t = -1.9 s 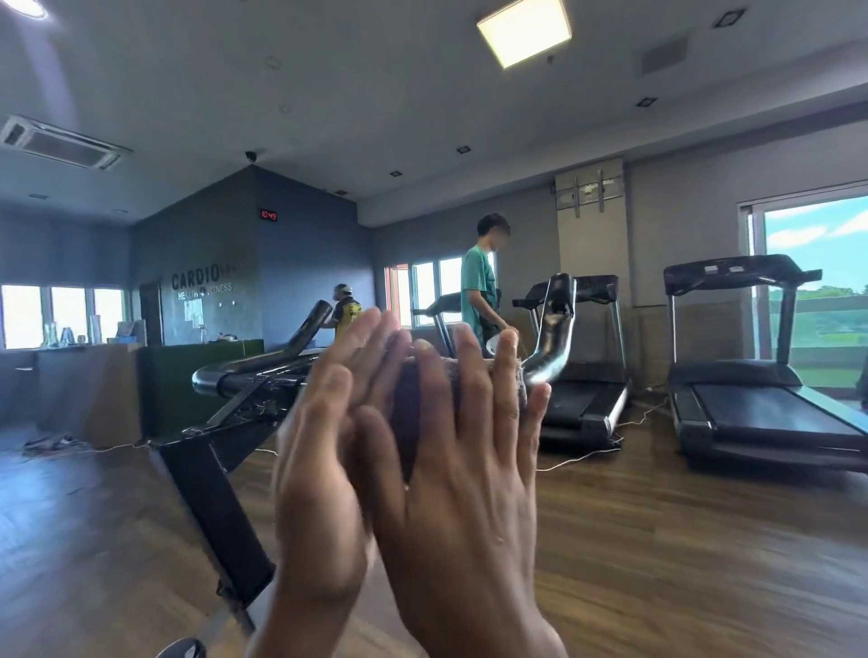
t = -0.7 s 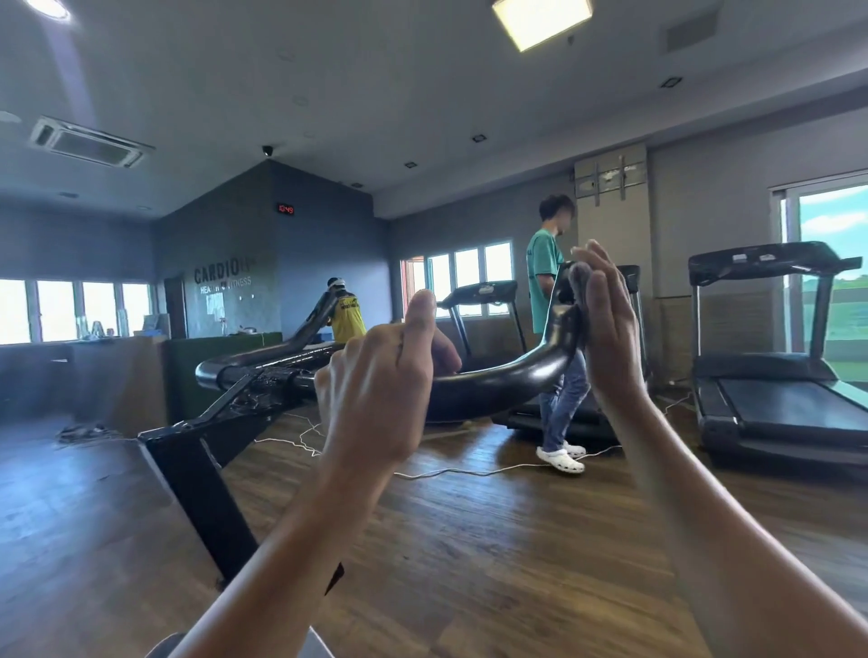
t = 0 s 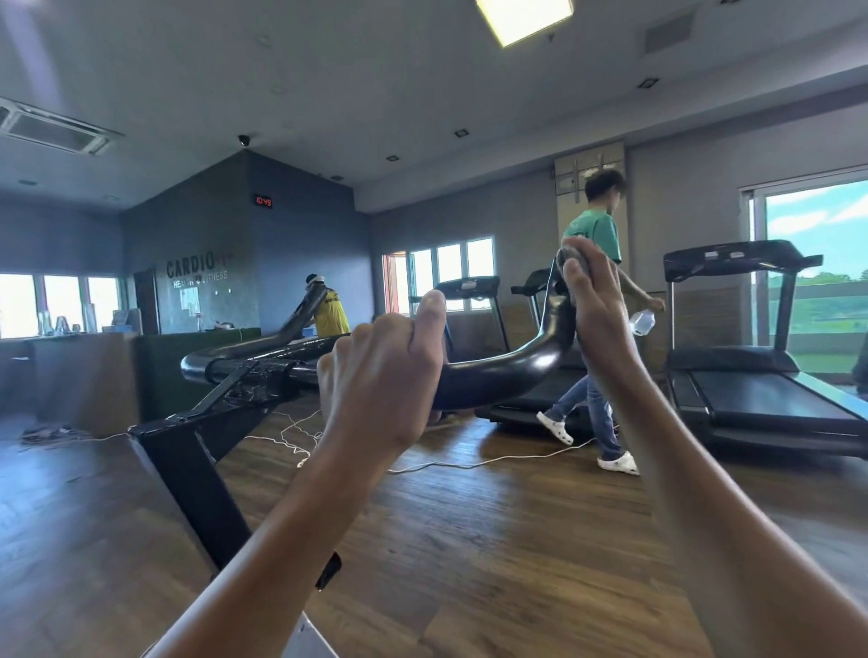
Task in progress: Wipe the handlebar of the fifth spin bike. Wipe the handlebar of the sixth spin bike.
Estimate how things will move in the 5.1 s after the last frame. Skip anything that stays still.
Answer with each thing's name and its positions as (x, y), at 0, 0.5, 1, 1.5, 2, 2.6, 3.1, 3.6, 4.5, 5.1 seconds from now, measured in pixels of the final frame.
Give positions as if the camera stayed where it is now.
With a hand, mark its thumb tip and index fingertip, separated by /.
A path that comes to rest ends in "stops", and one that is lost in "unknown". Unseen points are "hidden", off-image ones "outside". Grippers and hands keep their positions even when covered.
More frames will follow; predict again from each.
grey cleaning cloth: (566, 263) (523, 384) (460, 365) (549, 370) (561, 325) (604, 246) (483, 204) (508, 212) (444, 283) (404, 306)
left hand: (434, 287)/(436, 379) (403, 297)/(431, 302) (337, 320)/(371, 320) (406, 298)/(434, 306) (498, 304)/(522, 303) (434, 287)/(458, 285) (374, 243)/(396, 223) (454, 260)/(469, 247) (440, 276)/(434, 282) (368, 255)/(368, 253)
right hand: (568, 261)/(558, 243) (533, 380)/(528, 328) (370, 393)/(370, 359) (569, 339)/(535, 315) (518, 325)/(539, 300) (594, 207)/(570, 257) (467, 176)/(452, 217) (491, 187)/(483, 224) (427, 279)/(422, 282) (400, 299)/(393, 308)

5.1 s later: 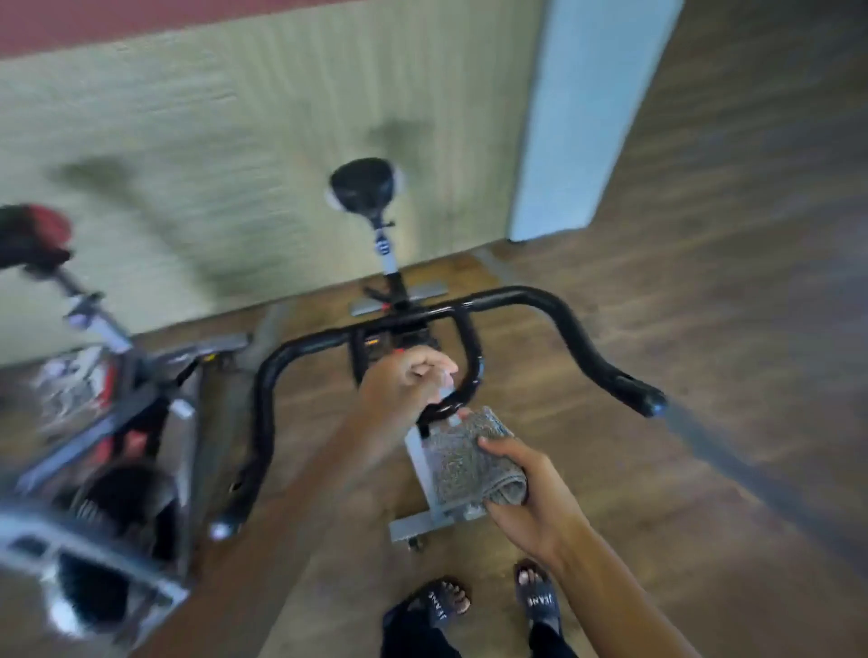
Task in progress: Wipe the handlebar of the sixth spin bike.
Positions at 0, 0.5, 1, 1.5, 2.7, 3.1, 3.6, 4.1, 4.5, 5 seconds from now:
grey cleaning cloth: (473, 464) (318, 488) (237, 512) (237, 530) (271, 410) (280, 364) (278, 358) (337, 450) (326, 436) (351, 401)
left hand: (440, 372)/(449, 375) (147, 555)/(166, 524) (214, 503)/(210, 467) (203, 510)/(215, 483) (205, 527)/(238, 503) (204, 531)/(245, 509) (198, 532)/(227, 501) (324, 476)/(321, 456) (343, 432)/(318, 420) (342, 415)/(341, 370)
right hand: (474, 455)/(455, 433) (287, 467)/(301, 477) (254, 529)/(209, 487) (255, 539)/(223, 512) (280, 404)/(255, 388) (294, 367)/(287, 351) (285, 372)/(278, 351) (315, 457)/(304, 424) (370, 526)/(334, 476) (459, 396)/(439, 370)

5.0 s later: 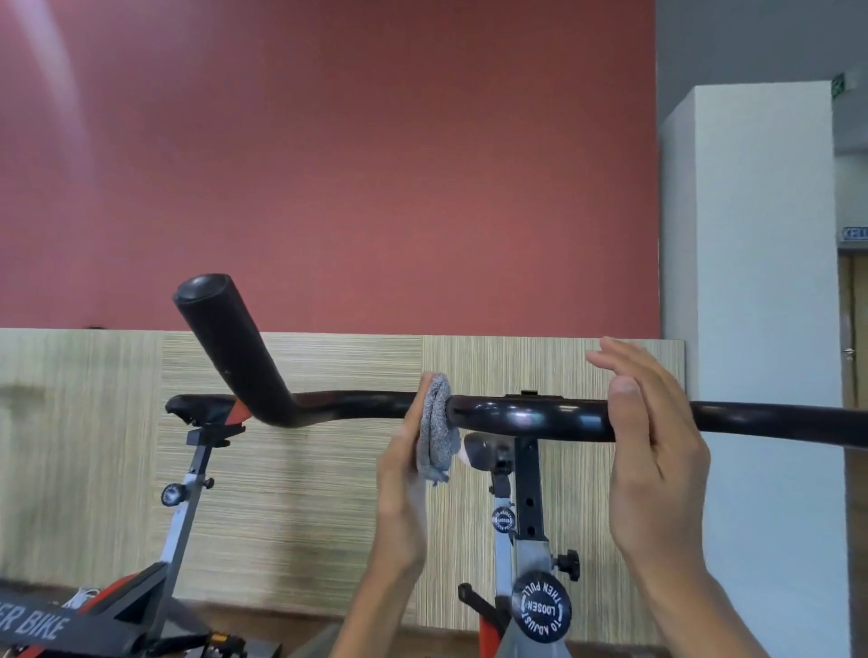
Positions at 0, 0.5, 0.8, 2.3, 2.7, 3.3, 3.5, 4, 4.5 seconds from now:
grey cleaning cloth: (437, 427) (447, 433) (453, 435) (688, 479) (662, 447) (639, 418) (639, 408) (650, 436) (653, 443)
right hand: (629, 384)/(590, 357) (629, 388)/(602, 352) (628, 389)/(602, 352) (580, 478)/(563, 365) unknown

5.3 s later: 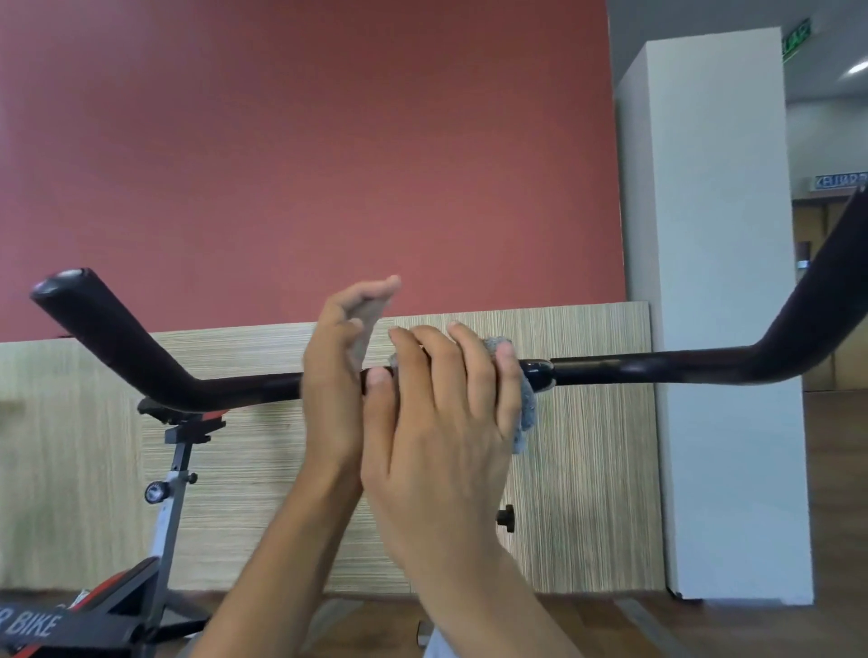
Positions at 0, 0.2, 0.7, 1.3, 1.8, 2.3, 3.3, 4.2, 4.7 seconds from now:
grey cleaning cloth: (505, 387) (479, 375) (526, 425) (590, 354) (425, 314) (400, 370) (469, 306) (480, 368) (490, 375)
left hand: (362, 333)/(396, 298) (362, 352)/(392, 318) (382, 379)/(402, 319) (366, 355)/(380, 334) (335, 332)/(353, 339) (350, 365)/(354, 387) (352, 372)/(353, 397) stops
right hand: (395, 374)/(402, 336) (467, 366)/(475, 324) (574, 369)/(544, 357) (608, 331)/(582, 330) (427, 324)/(413, 303) (393, 362)/(404, 373) (485, 279)/(459, 307) (472, 352)/(502, 370) (485, 355)/(517, 385)

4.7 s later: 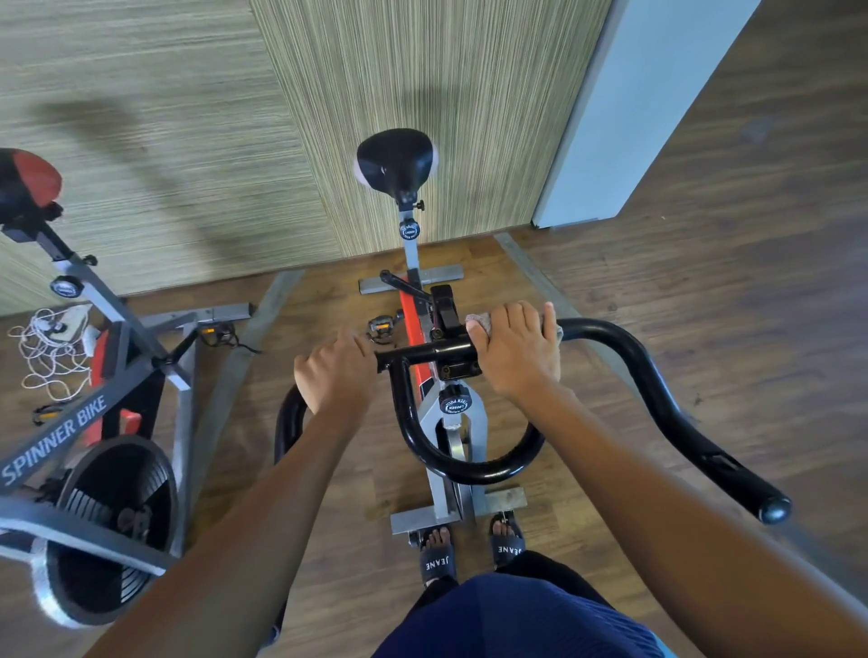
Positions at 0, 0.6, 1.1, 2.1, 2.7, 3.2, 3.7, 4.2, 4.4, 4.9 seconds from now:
grey cleaning cloth: (480, 324) (511, 356) (531, 365) hidden (521, 413) (498, 467) (449, 450) (418, 463) (405, 440) (376, 386)
left hand: (346, 339)/(351, 355) (343, 339)/(351, 357) (345, 337)/(353, 352) (342, 336)/(345, 352) (352, 333)/(350, 345) (357, 331)/(352, 352) (351, 329)/(334, 381) (349, 330)/(332, 382) (347, 330)/(336, 379) (345, 333)/(340, 371)
right hand: (480, 320)/(498, 318) (508, 357)/(508, 350) (532, 378)/(535, 336) (531, 403)/(507, 396) (522, 422)/(506, 396) (468, 481)/(475, 434) (395, 452)/(422, 403) (420, 484)/(420, 425) (401, 442)/(406, 389) (387, 395)/(397, 339)

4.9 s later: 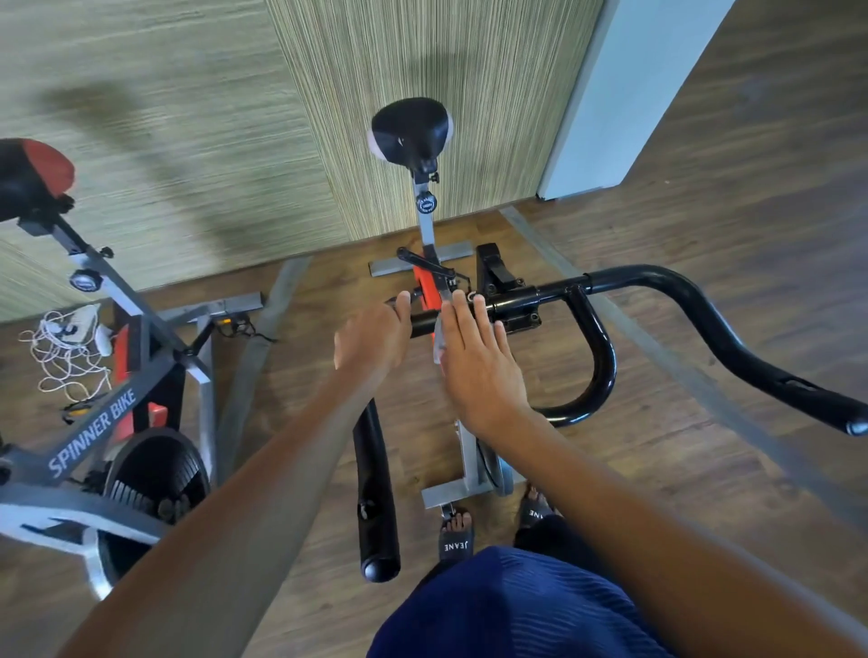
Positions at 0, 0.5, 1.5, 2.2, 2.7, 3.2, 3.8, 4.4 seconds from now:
grey cleaning cloth: (439, 342) (441, 340) (696, 328) (694, 352) (664, 353) (637, 347) (645, 331) (612, 321)
left hand: (402, 293)/(396, 333) (400, 292)/(393, 342) (722, 360)/(687, 306) (669, 319)/(661, 316) (643, 342)/(634, 334) (617, 339)/(590, 326) (633, 286)/(651, 309) (581, 311)/(599, 306)
right hand: (450, 351)/(457, 294) (443, 372)/(456, 295) (760, 297)/(654, 300) (746, 332)/(690, 327) (702, 341)/(676, 346) (699, 333)/(668, 329) (691, 290)/(608, 308) (626, 329)/(620, 321)

